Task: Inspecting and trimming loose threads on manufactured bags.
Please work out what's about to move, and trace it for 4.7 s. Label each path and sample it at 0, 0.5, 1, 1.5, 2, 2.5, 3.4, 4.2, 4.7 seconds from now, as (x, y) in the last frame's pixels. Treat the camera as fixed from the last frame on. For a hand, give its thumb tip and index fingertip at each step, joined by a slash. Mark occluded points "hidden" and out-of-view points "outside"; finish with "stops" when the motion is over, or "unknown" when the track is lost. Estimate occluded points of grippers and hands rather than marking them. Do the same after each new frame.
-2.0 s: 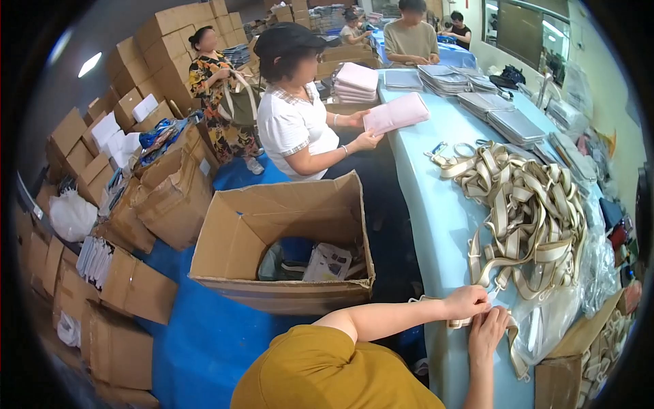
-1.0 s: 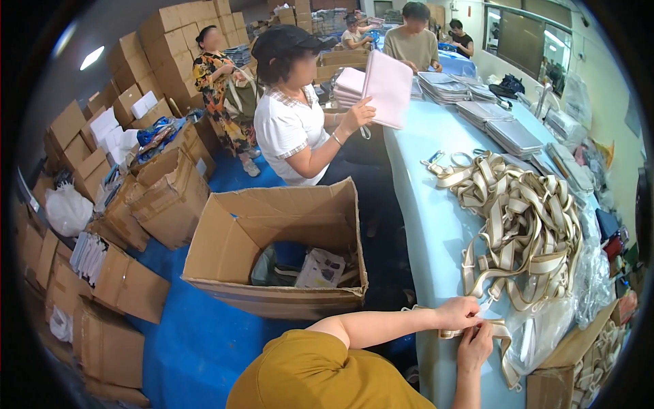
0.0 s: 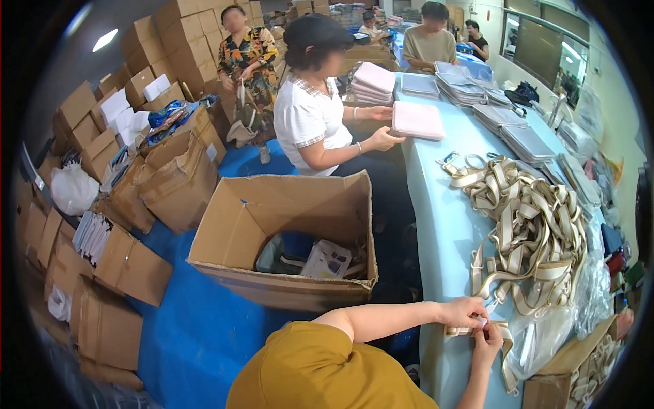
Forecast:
beige webbing strap with clips: (488, 327) (488, 336) (485, 325) (484, 325) (492, 318) (497, 317) (501, 329) (593, 304) hidden
small white strip: (483, 319) (484, 327) (475, 318) (476, 316) hidden hidden (488, 352) hidden hidden
left hand: (476, 328)/(485, 320) (480, 333)/(485, 330) (471, 323)/(479, 319) (471, 318)/(473, 316) (471, 300)/(472, 300) (477, 311)/(480, 300) (485, 325)/(484, 320) (606, 318)/(611, 313) (592, 329)/(609, 310)
right hand: (478, 328)/(480, 331) (479, 335)/(483, 340) (471, 327)/(473, 328) (469, 325)/(472, 325) (463, 305)/(465, 307) (469, 300)/(470, 302) (505, 357)/(502, 361) (562, 323)/(566, 323) outside

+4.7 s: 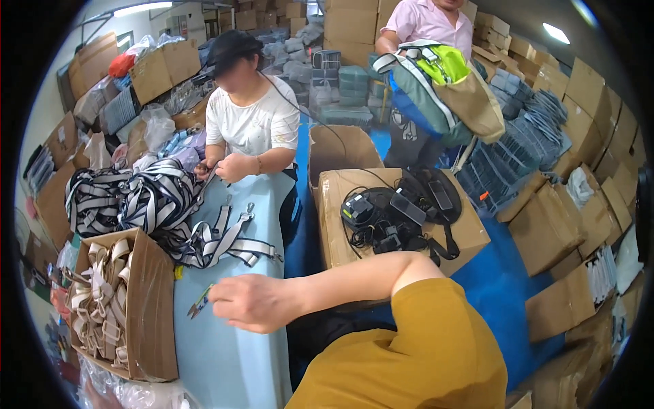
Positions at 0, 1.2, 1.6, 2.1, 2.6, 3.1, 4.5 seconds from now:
beige and lime green bag: (462, 87) (426, 177) (423, 171) (427, 165) (428, 160) (416, 166) (428, 179)
grey-green and blue bag: (421, 104) (373, 212) (377, 211) (378, 203) (383, 205) (380, 209) (376, 214)
left hand: (108, 385)/(86, 379) (346, 162)/(356, 175) (345, 172)/(353, 182) (344, 173)/(353, 183) (356, 172)/(368, 183) (369, 183)/(367, 191) (359, 187)/(360, 194)
right hand: (235, 325)/(232, 317) (428, 165)/(441, 170) (431, 167)/(441, 170) (397, 168)/(399, 159) (371, 198)/(377, 171) (386, 196)/(386, 179) (592, 360)/(594, 362)

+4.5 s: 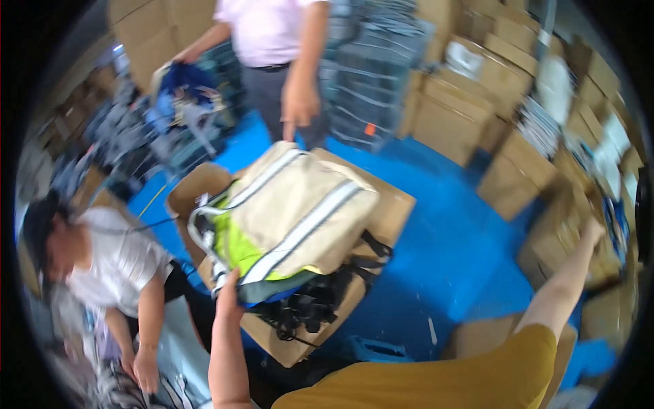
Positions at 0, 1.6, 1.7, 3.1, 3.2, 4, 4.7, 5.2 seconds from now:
beige and lime green bag: (291, 215) (265, 222) (308, 174) (284, 214) (279, 216) (281, 216) (279, 191) (142, 91)
grey-green and blue bag: (271, 289) (291, 264) (290, 266) (272, 291) (268, 292) (272, 287) (267, 250) (97, 277)
left hand: (234, 268)/(241, 267) (266, 245)/(274, 248) (261, 257)/(269, 252) (227, 271)/(236, 267) (226, 272)/(234, 268) (235, 264)/(242, 265) (199, 219)/(213, 211) (61, 210)/(84, 176)

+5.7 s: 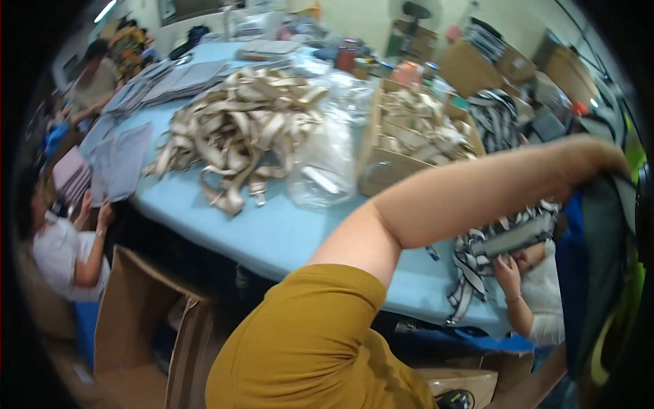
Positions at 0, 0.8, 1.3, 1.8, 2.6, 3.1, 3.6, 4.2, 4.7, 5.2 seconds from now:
beige and lime green bag: (618, 307) (337, 130) (317, 153) (328, 150) (306, 217) (324, 220) (319, 188) (301, 211) (312, 212) (300, 206)
grey-green and blue bag: (591, 261) (301, 181) (263, 199) (261, 132) stops
left hand: (627, 161)/(632, 176) (284, 149)/(291, 150) (236, 191)/(236, 184) (263, 158)/(287, 155) (228, 233)/(249, 225) (284, 241)/(282, 238) (258, 175)/(236, 165) (224, 235)/(226, 225) (222, 205)/(227, 195) (238, 189)/(234, 176)
right hand: (530, 293)/(533, 282) (368, 173)/(360, 174) (418, 198)/(426, 184) (374, 100)/(379, 101) (408, 203)/(416, 190) (347, 162)/(346, 154) (403, 143)/(401, 139) (340, 240)/(328, 216) (401, 163)/(406, 145) (376, 144)/(380, 124)

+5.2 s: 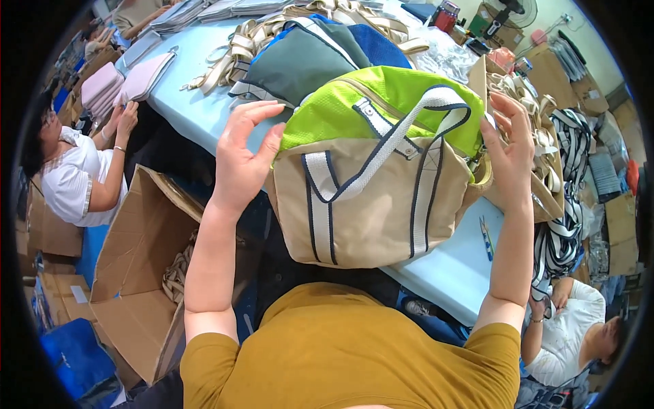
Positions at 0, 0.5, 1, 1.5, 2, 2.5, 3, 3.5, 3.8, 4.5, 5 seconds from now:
beige and lime green bag: (373, 169) (397, 164) (398, 169) (388, 158) (381, 164) (378, 162) (376, 161) (379, 158) (380, 159) stops
blue and green thread snips: (486, 238) (486, 238) (489, 244) (482, 233) (479, 231) (409, 219) (384, 208) (380, 209) (382, 211) (388, 208) (394, 206)
left hand: (282, 129)/(279, 109) (345, 134)/(370, 111) (330, 149)/(328, 148) (360, 180)/(354, 180) (362, 202)/(364, 191) (359, 200)/(361, 189) (349, 196)/(341, 190) (360, 208)/(357, 201) (361, 214)/(356, 205) stops
right hand: (486, 119)/(494, 97) (518, 211)/(518, 211) (487, 248)/(497, 244) (479, 237)/(487, 240) (466, 231)/(476, 216) (399, 229)/(409, 200) (381, 216)/(390, 190) (380, 219)/(389, 195) (381, 224)/(389, 198) (387, 220)/(397, 196) (395, 218)/(407, 193)

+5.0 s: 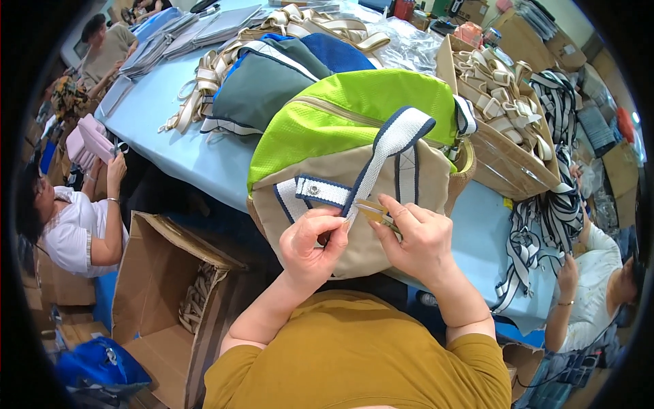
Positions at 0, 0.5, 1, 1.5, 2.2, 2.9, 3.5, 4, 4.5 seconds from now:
blue and green thread snips: (376, 213) (404, 201) (400, 227) (415, 251) (387, 212) (383, 216) (375, 218) (406, 208) (395, 241)
left hand: (348, 226)/(338, 221) (355, 234)/(350, 229) (283, 233)/(271, 203) (359, 236)/(363, 222) (341, 218)/(351, 213) (349, 219)/(359, 213) (354, 224)/(360, 220) (343, 234)/(365, 217) (337, 283)/(351, 291)
right hand: (379, 225)/(386, 198) (383, 214)/(394, 188) (393, 203)/(387, 211) (393, 249)/(402, 242) (389, 227)/(390, 199) (388, 227)/(385, 208) (382, 228)/(377, 205) (393, 226)/(385, 226) (372, 251)/(369, 255)

